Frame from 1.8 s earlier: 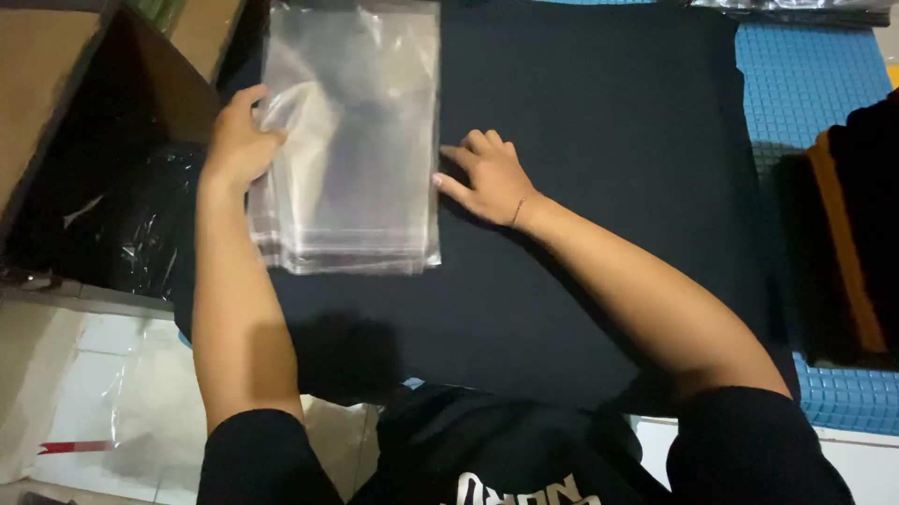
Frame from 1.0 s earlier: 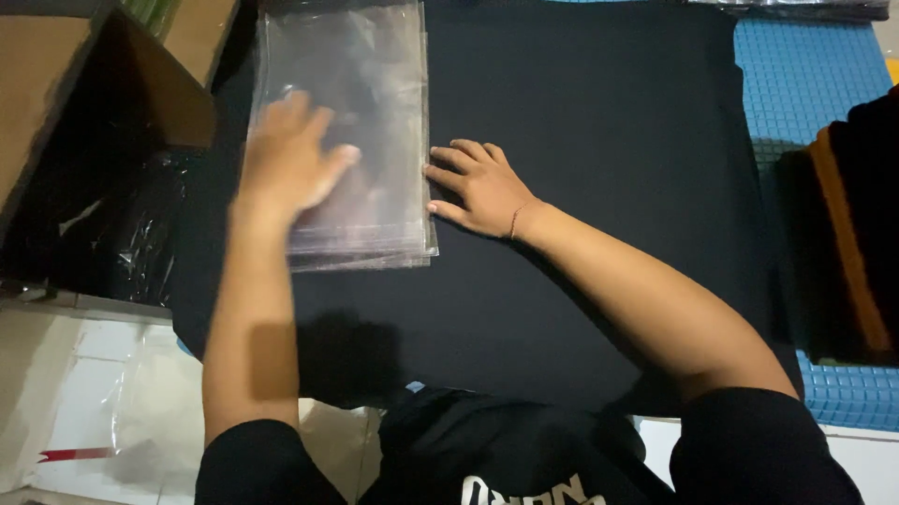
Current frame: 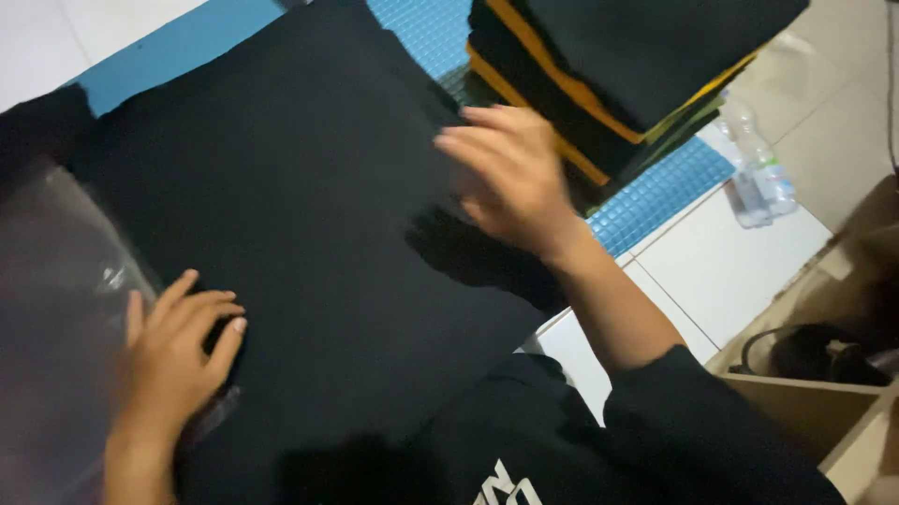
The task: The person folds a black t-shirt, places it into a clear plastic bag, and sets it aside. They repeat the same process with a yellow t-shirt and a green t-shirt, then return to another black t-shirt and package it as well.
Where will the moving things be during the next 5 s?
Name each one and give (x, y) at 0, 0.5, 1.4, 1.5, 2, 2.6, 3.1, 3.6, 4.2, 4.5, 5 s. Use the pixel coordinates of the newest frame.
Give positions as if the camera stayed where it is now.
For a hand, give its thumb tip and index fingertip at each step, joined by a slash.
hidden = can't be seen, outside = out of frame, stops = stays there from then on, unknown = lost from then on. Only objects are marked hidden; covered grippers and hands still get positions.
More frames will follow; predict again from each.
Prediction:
black folded t-shirt: (660, 49) (635, 40) (422, 179) (387, 210) (383, 238) (359, 223) (298, 225) (299, 223) (286, 234) (290, 239) (280, 226)
left hand: (238, 326)/(239, 315) (349, 343)/(355, 336) (275, 279)/(308, 261) (240, 269)/(286, 265) (314, 280)/(315, 284) (285, 276)/(260, 244) (186, 186)/(194, 139) (237, 253)/(205, 266) (228, 280)/(215, 278) (263, 310)/(247, 303) (280, 271)/(302, 269)
right hand: (472, 163)/(444, 145) (713, 60)/(715, 16) (368, 243)/(350, 210) (328, 297)/(316, 258) (412, 146)/(445, 131) (423, 162)/(444, 140) (386, 251)/(389, 239) (379, 174)/(384, 161) (350, 207)/(375, 188) (356, 224)/(382, 197) (313, 251)/(302, 176)

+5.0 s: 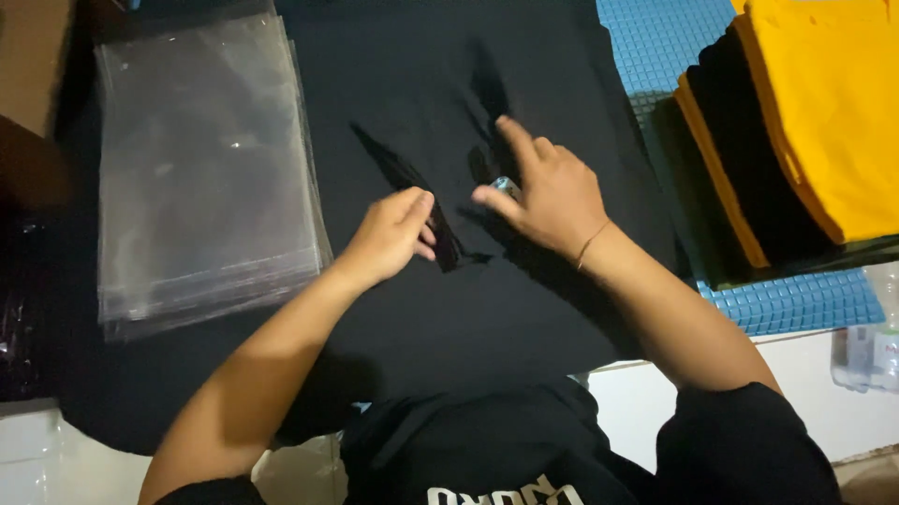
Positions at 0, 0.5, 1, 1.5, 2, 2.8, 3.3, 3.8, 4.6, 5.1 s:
black folded t-shirt: (449, 157) (442, 134) (460, 129) (462, 124) (548, 70) (565, 63) (530, 123) (480, 199) (441, 143) (475, 137)
clear plastic bag: hidden hidden (204, 169) (204, 166) (307, 94) (348, 101) (358, 102) (386, 82) (383, 69) (428, 75)
left hand: (427, 197)/(440, 205) (447, 213)/(465, 202) (240, 275)/(225, 224) (232, 218)/(225, 222) (415, 181)/(365, 142) (377, 202)/(349, 148) (311, 181)/(348, 118) (360, 154)/(352, 161) (406, 170)/(403, 161) (391, 182)/(410, 153)
right hand: (476, 193)/(503, 123) (471, 241)/(487, 177) (523, 194)/(520, 158) (524, 189)/(518, 159) (594, 124)/(600, 140) (609, 114)/(614, 129) (643, 164)/(630, 114) (569, 217)/(569, 215) (491, 219)/(471, 183) (544, 210)/(536, 176)

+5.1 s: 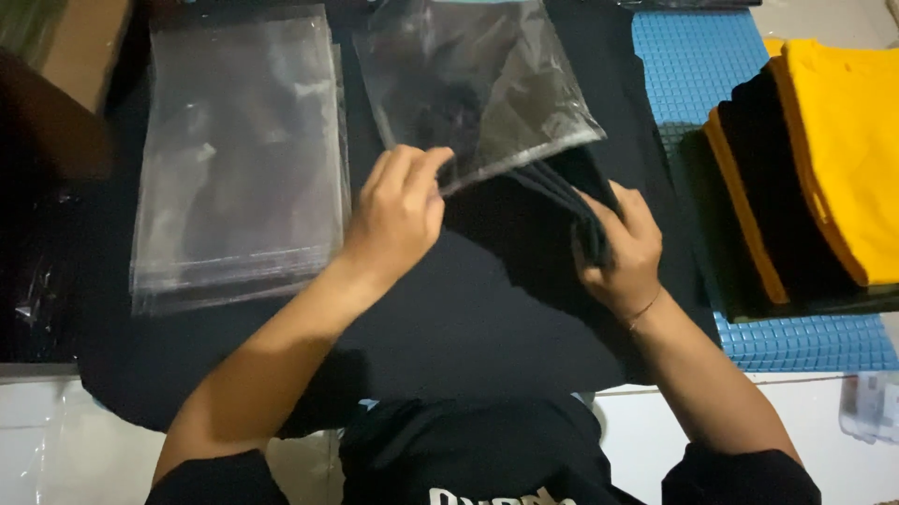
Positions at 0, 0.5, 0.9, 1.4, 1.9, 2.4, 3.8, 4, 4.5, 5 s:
black folded t-shirt: (513, 147) (511, 171) (507, 164) (493, 130) (496, 128) (493, 138) (487, 146) (491, 160) (506, 175) (482, 167)
clear plastic bag: (475, 84) (509, 144) (500, 145) (491, 127) (494, 121) (491, 124) (485, 139) (496, 142) (508, 162) (482, 152)
left hand: (427, 182)/(449, 157) (511, 284)/(518, 198) (490, 259)/(466, 176) (464, 248)/(446, 177) (448, 237)/(425, 168) (438, 225)/(410, 160) (434, 193)/(415, 136) (442, 201)/(441, 164) (456, 205)/(438, 170) (435, 165)/(403, 123)
right hand: (573, 224)/(568, 190) (557, 236)/(552, 191) (547, 218)/(555, 192) (543, 182)/(551, 135) (521, 197)/(496, 179) (512, 187)/(496, 153) (457, 168)/(496, 98) (474, 178)/(491, 130) (479, 231)/(495, 167) (522, 339)/(531, 334)

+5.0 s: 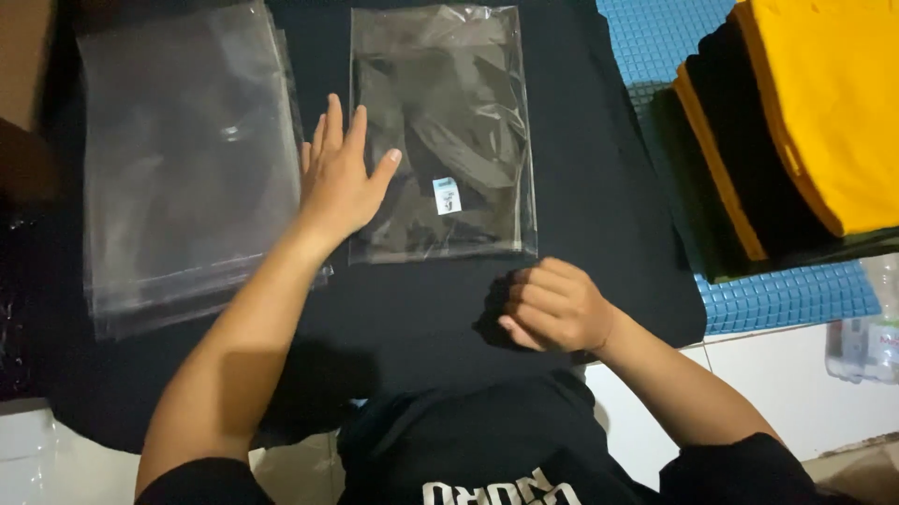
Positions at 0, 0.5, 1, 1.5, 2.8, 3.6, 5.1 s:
black folded t-shirt: (442, 151) (442, 151) (450, 122) (450, 98) (452, 128) (452, 128) (449, 146)
clear plastic bag: (441, 135) (441, 135) (451, 122) (453, 116) (454, 146) (459, 157) (448, 162)
left hand: (396, 153)/(358, 112) (502, 332)/(498, 252) (505, 264)/(489, 204) (485, 243)/(485, 176) (437, 248)/(410, 212) (453, 209)/(445, 154) (387, 142)/(355, 114)
right hand: (501, 324)/(511, 318) (515, 233)/(498, 208) (512, 234)/(494, 218) (513, 235)/(494, 217) (577, 261)/(554, 228) (550, 169)/(564, 145) (511, 175)/(541, 96)

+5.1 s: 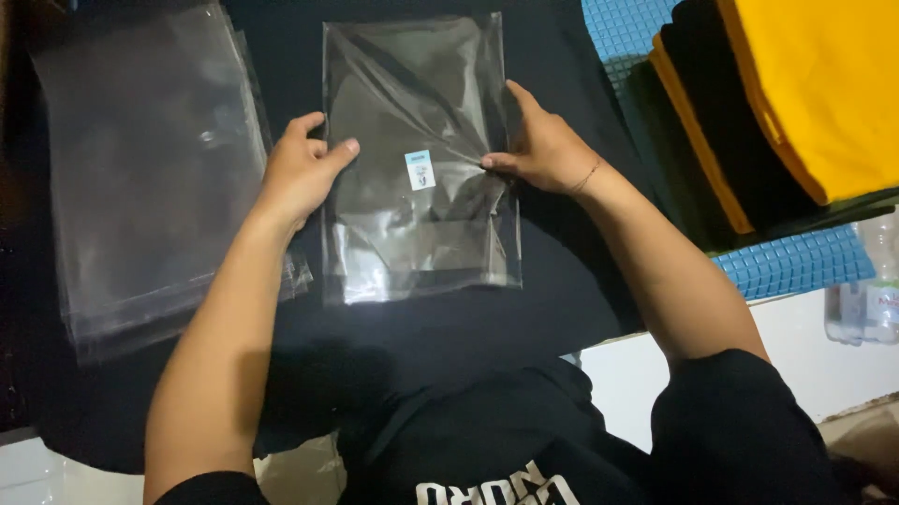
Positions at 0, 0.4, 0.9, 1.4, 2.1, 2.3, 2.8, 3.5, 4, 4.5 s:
black folded t-shirt: (417, 140) (420, 137) (422, 145) (423, 148) (442, 111) (472, 58) (477, 39) (475, 31) stops
clear plastic bag: (419, 157) (424, 163) (430, 174) (431, 173) (448, 135) (477, 84) (483, 61) (482, 52) stops
yellow folded t-shirt: (822, 84) (822, 84) (822, 84) (822, 84) (822, 84) (822, 84) (822, 84) (822, 84) (820, 61) (793, 94)
left hand: (353, 141)/(319, 115) (343, 130)/(328, 115) (341, 141)/(311, 111) (396, 158)/(382, 110) (383, 148)/(361, 91) (415, 94)/(408, 57) (408, 56)/(397, 14) (433, 67)/(427, 13) (637, 167)/(647, 138) (680, 152)/(744, 171)
right hand: (484, 165)/(510, 80) (489, 121)/(511, 68) (503, 113)/(511, 64) (469, 138)/(460, 86) (519, 92)/(518, 46) (544, 31)/(550, 9) outside outside outside (832, 185)/(859, 172)

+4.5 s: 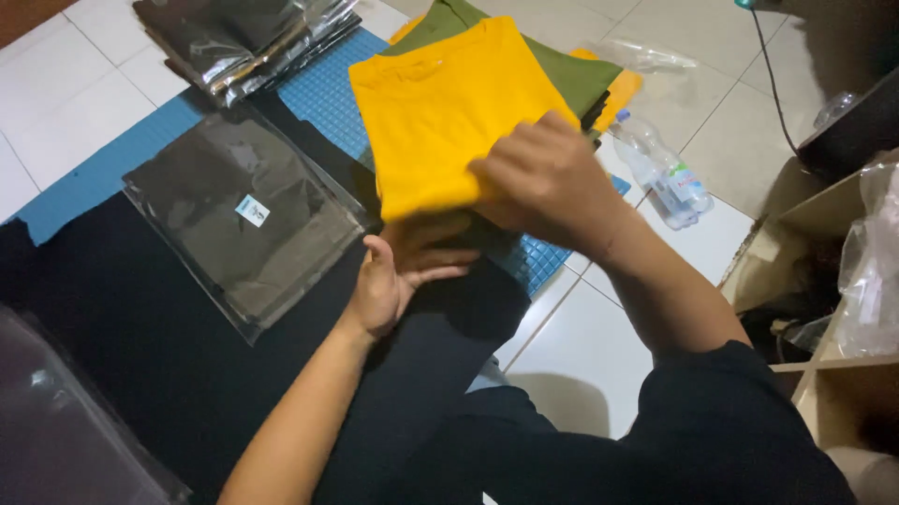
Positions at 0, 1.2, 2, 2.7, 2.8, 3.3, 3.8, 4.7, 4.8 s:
yellow folded t-shirt: (461, 123) (371, 184) (233, 376) (210, 386) (209, 387) (208, 345) (205, 348) (195, 353) (195, 353)
left hand: (364, 230)/(436, 205) (317, 258)/(304, 228) (112, 406)/(75, 374) (138, 452)/(129, 475) (122, 454)/(107, 474) (126, 387)/(107, 392) (109, 391)/(107, 385) (160, 347)/(126, 322) (162, 344)/(124, 321)
right hand: (464, 198)/(479, 177) (372, 110)/(401, 80) (266, 431)/(302, 445) (233, 335)/(246, 316) (224, 333)/(241, 312) (259, 319)/(268, 299) (266, 321)/(268, 299) (163, 350)/(153, 307) (172, 341)/(165, 290)

